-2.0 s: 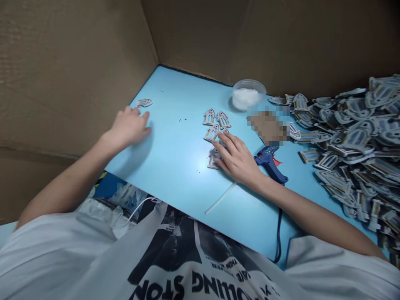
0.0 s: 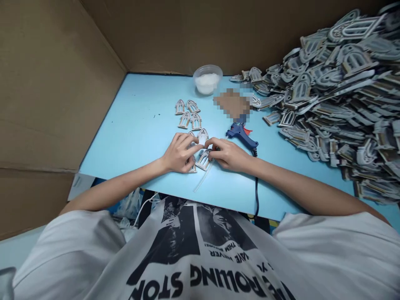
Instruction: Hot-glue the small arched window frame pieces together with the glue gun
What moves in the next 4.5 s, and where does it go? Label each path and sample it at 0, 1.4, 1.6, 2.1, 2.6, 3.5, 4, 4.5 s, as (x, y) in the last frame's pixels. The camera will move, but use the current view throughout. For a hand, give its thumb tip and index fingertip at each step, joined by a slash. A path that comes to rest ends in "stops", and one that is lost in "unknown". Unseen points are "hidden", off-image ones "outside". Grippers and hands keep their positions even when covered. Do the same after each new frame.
bunch of translucent window panes: (208, 82) (208, 82) (205, 83) (200, 75) (202, 69) (162, 86) (166, 86) (171, 86)
left hand: (191, 156)/(202, 148) (178, 106)/(182, 94) (177, 106)/(181, 94) (177, 106)/(181, 95) (178, 106)/(183, 95) (178, 93)/(183, 102) (180, 94)/(184, 103) (178, 92)/(176, 104)
right hand: (214, 153)/(209, 159) (215, 88)/(220, 81) (217, 87)/(220, 81) (214, 76)/(216, 77) (221, 72)/(217, 66) (176, 91)/(186, 91) (177, 83)/(188, 90) (202, 103)/(202, 100)

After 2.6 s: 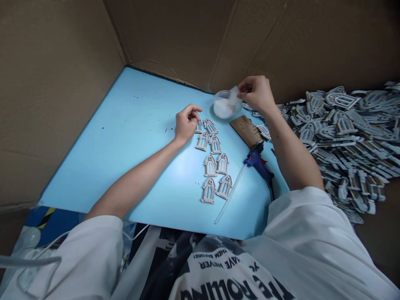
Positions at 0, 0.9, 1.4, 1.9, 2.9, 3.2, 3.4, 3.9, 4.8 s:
small arched window frame: (210, 127) (210, 127) (210, 127) (210, 127) (210, 127) (210, 127) (210, 127) (210, 127) (217, 132)
bunch of translucent window panes: (234, 95) (209, 111) (216, 113) (211, 110) (214, 114) stops
translucent window pane: hidden hidden hidden (219, 121) (210, 125) (210, 125) (210, 125) (210, 126) (210, 131)
left hand: (192, 121)/(201, 113) (211, 115)/(203, 121) (211, 116)/(204, 122) (206, 113)/(194, 121) (209, 115)/(196, 123) stops
right hand: (238, 98)/(237, 92) (202, 110)/(212, 112) (210, 105)/(215, 111) (220, 124)/(224, 123) (215, 130)/(211, 128) (211, 127)/(211, 124) (211, 128)/(212, 124) (212, 126)/(211, 123) (209, 127)/(207, 124)

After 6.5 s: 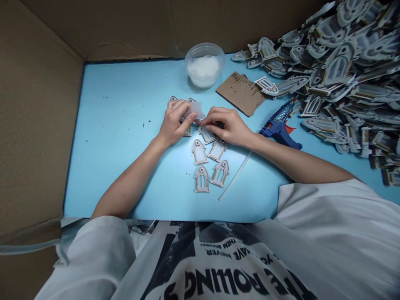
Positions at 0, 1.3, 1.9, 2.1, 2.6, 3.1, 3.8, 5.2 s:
small arched window frame: (199, 152) (199, 152) (199, 152) (199, 152) (199, 152) (199, 152) (199, 156) (199, 160)
bunch of translucent window panes: (196, 110) (200, 113) (201, 114) (201, 114) (201, 113) (200, 112) (203, 116) (206, 121)
translucent window pane: hidden hidden hidden hidden (209, 114) (199, 150) (199, 156) (200, 161)
left hand: (194, 115)/(191, 116) (196, 119)/(194, 118) (198, 120)/(197, 118) (198, 119)/(198, 119) (199, 119)/(198, 119) (197, 118)/(196, 119) (200, 121)/(198, 122) (204, 125)/(200, 129)
right hand: (206, 127)/(199, 127) (201, 124)/(209, 120) (201, 124)/(208, 121) (208, 116)/(212, 116) (209, 116)/(216, 116) (206, 145)/(202, 148) (199, 150)/(197, 152) (216, 122)/(216, 119)

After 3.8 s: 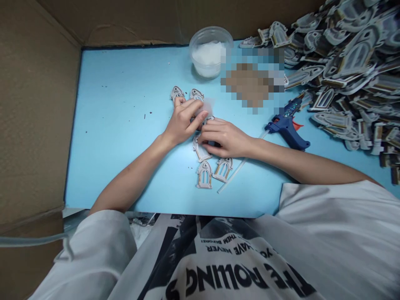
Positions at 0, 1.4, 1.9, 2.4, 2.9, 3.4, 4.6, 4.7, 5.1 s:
bunch of translucent window panes: (207, 107) (209, 113) (220, 133) (220, 131) (217, 124) (217, 122) (219, 129) stops
translucent window pane: hidden hidden hidden (229, 127) (223, 140) stops
left hand: (204, 113)/(201, 114) (208, 117)/(202, 121) (215, 135)/(213, 139) (218, 135)/(221, 135) (215, 126)/(215, 126) (215, 125)/(214, 125) (216, 133)/(220, 132) stops
right hand: (202, 143)/(200, 145) (221, 113)/(221, 110) (227, 137)/(227, 136) (228, 126)/(232, 125) (224, 138)/(224, 135) (222, 139)/(223, 138) (220, 130)/(219, 129) (221, 129)/(220, 129) (228, 134)/(232, 136)

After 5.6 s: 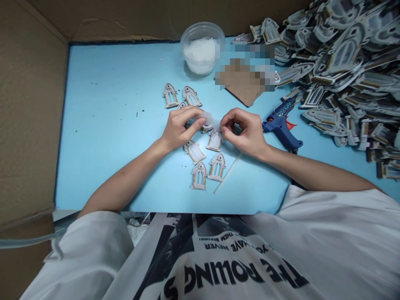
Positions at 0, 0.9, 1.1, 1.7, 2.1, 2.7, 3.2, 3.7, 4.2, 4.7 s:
small arched window frame: (217, 167) (217, 167) (217, 167) (217, 167) (217, 167) hidden hidden hidden (211, 169) (205, 157)
translucent window pane: hidden hidden hidden (221, 126) (200, 172) (199, 175) stops
right hand: (220, 130)/(222, 130) (217, 129)/(217, 130) (219, 127)/(216, 130) (224, 124)/(224, 127) (202, 171)/(205, 174) (196, 174)/(198, 176) (195, 178)/(196, 176) (202, 175)/(213, 168) (207, 177)/(214, 165) (205, 167)/(208, 164)

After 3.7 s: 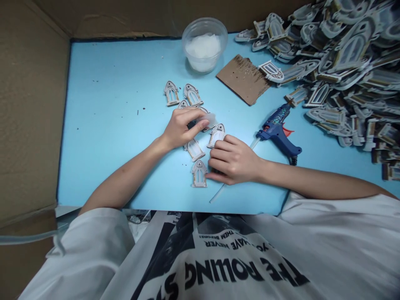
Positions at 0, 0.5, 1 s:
small arched window frame: hidden (211, 168) (205, 156)
right hand: (202, 174)/(213, 167) (207, 176)/(214, 164) (205, 166)/(208, 163)

